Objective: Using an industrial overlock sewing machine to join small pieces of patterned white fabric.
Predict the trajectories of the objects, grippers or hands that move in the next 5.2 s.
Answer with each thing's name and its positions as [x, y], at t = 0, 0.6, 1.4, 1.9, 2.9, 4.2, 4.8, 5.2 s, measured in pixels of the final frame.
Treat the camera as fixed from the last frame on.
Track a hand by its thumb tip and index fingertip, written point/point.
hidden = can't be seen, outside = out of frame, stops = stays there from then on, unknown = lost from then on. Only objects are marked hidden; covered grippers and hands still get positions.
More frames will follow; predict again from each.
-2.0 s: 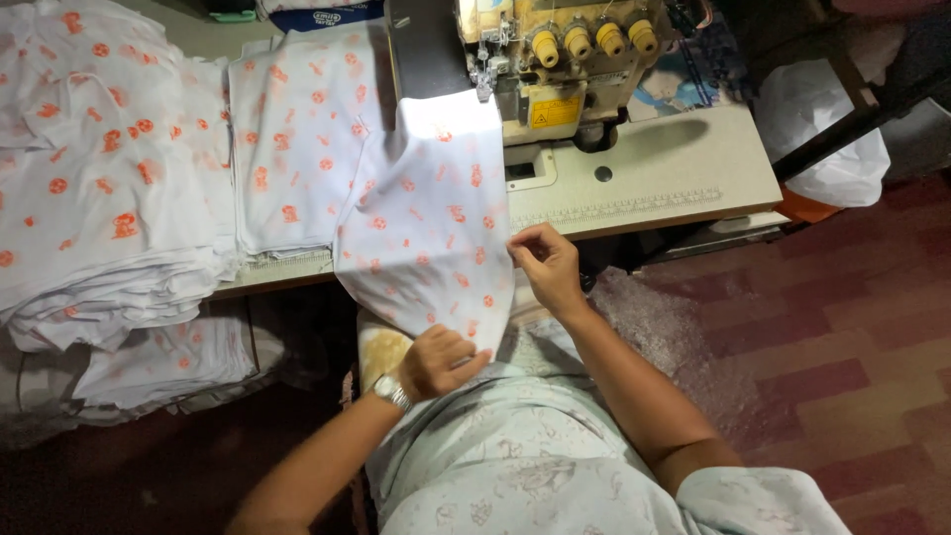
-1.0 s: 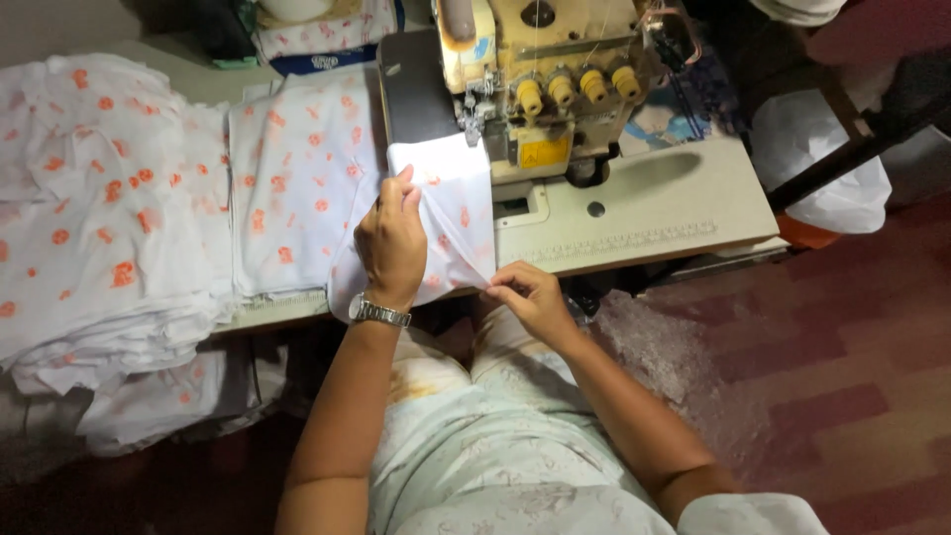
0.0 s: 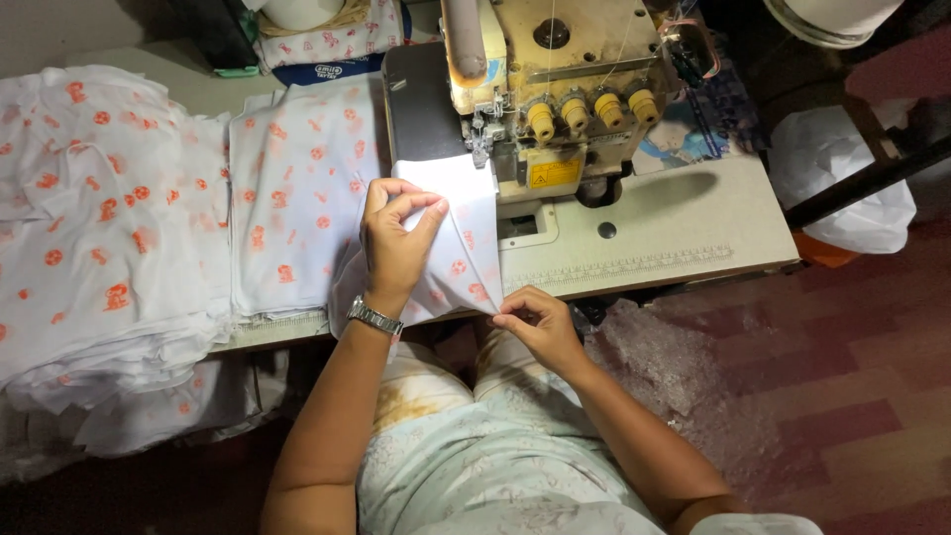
white fabric piece with orange print: [449, 242] [453, 239] [455, 240] [450, 219] [450, 186] [437, 152] [429, 145] [427, 145]
left hand: [442, 202]/[437, 200] [445, 198]/[442, 194] [442, 198]/[439, 195] [434, 175]/[426, 169] [423, 169]/[425, 157] [418, 154]/[410, 126] [412, 138]/[395, 112] [408, 132]/[392, 110]
right hand: [493, 318]/[499, 314] [496, 318]/[502, 315] [494, 324]/[500, 319] [487, 299]/[494, 293] [484, 248]/[489, 244] [486, 193]/[488, 188] [487, 187]/[487, 169] [488, 241]/[486, 230]

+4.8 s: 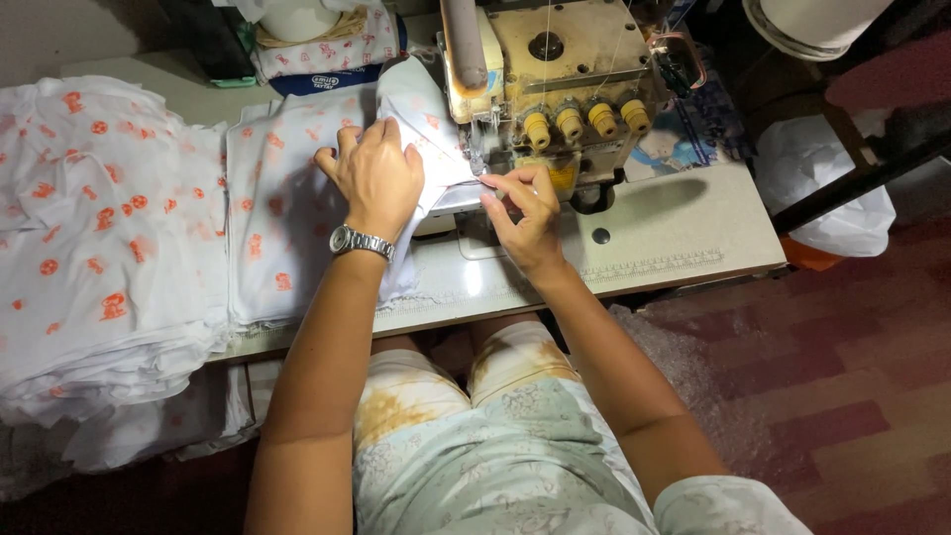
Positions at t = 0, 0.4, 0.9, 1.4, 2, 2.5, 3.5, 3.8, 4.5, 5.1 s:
white fabric piece with orange print: [426, 155] [424, 154] [417, 153] [408, 153] [389, 218] [473, 250] [432, 307] [422, 342] [281, 515] [171, 241]
left hand: [410, 148]/[392, 122] [405, 142]/[390, 120] [396, 126]/[385, 123] [379, 134]/[381, 140] [350, 180]/[347, 178] [450, 280]/[440, 268] [371, 265]/[363, 267] [397, 321]/[409, 309] outside/[238, 458] outside
right hand: [484, 194]/[484, 177] [485, 248]/[483, 236] [475, 276]/[477, 273] [477, 276]/[478, 273] [468, 248]/[469, 215] [500, 201]/[497, 197] [468, 346]/[462, 312] [414, 338]/[397, 298] [364, 486]/[405, 440] [175, 58]/[194, 56]

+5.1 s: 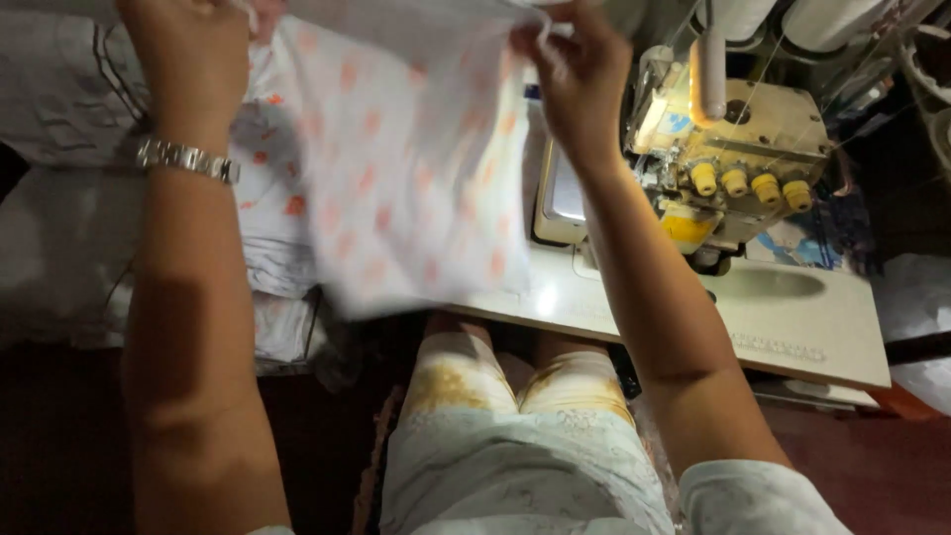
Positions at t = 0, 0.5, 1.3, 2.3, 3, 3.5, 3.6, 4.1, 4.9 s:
white fabric piece with orange print: [409, 163] [451, 146] [439, 173] stops
white fabric piece with orange print: [269, 139] [269, 139] [269, 139] [267, 123] [264, 120] [233, 130] [171, 109] [124, 70] [276, 126]
left hand: [236, 45]/[215, 23] [343, 180]/[351, 192] [319, 234]/[326, 221] [278, 175]/[277, 169] [298, 204]/[303, 163] [164, 112]/[145, 86] [83, 116]/[77, 81] outside [139, 148]/[79, 146]
right hand: [529, 27]/[527, 31] [516, 221]/[506, 211] [491, 257]/[469, 254] [296, 178]/[293, 180] [310, 170]/[316, 173] [307, 227]/[284, 202] [313, 230]/[284, 203] [453, 353]/[453, 307] [558, 325]/[566, 295]

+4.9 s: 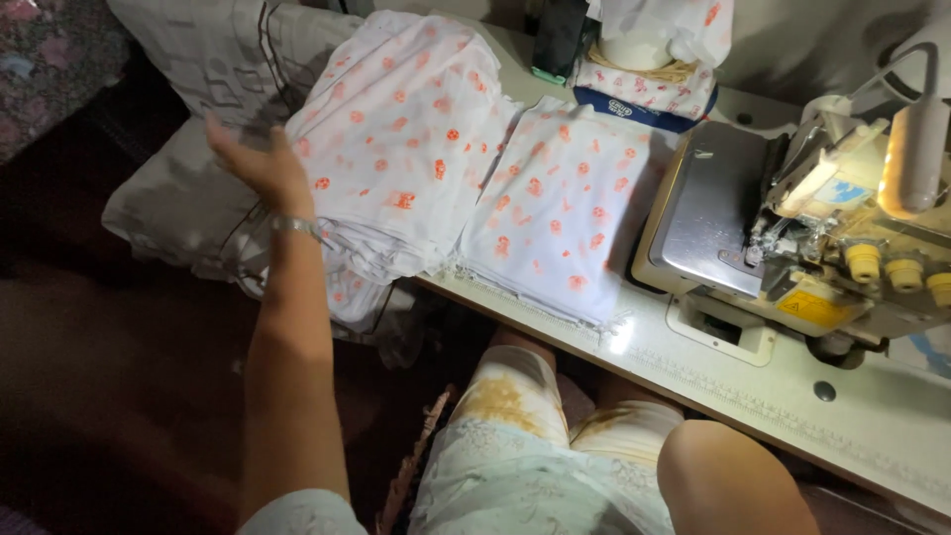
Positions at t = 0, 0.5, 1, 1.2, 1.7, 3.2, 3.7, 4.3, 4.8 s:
left hand: [281, 130]/[235, 122] [413, 187]/[415, 190] [416, 235]/[422, 235] [421, 228]/[421, 233] [409, 213]/[413, 208] [407, 194]/[410, 193] [388, 185]/[392, 173] [398, 188]/[395, 150] [401, 197]/[398, 151]
right hand: [638, 385]/[654, 355] [656, 379]/[672, 361] [563, 289]/[585, 277] [557, 265]/[577, 258] [443, 223]/[447, 199] [414, 198]/[415, 190] [426, 210]/[420, 208] [418, 192]/[420, 190] [417, 182]/[420, 181]

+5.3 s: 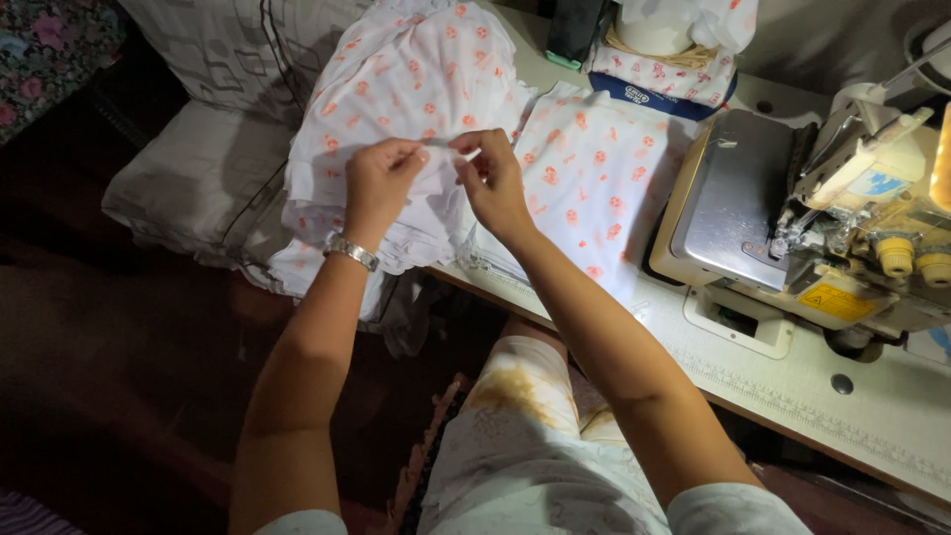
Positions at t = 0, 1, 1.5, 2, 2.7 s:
white fabric piece with orange print: [406, 89] [397, 99] [380, 112] [342, 142] [726, 290]
left hand: [427, 156]/[425, 148] [308, 50]/[309, 49] unknown
right hand: [459, 162]/[453, 147] [435, 212]/[419, 175] [439, 218]/[421, 175] [470, 191]/[465, 155] [732, 292]/[749, 287]

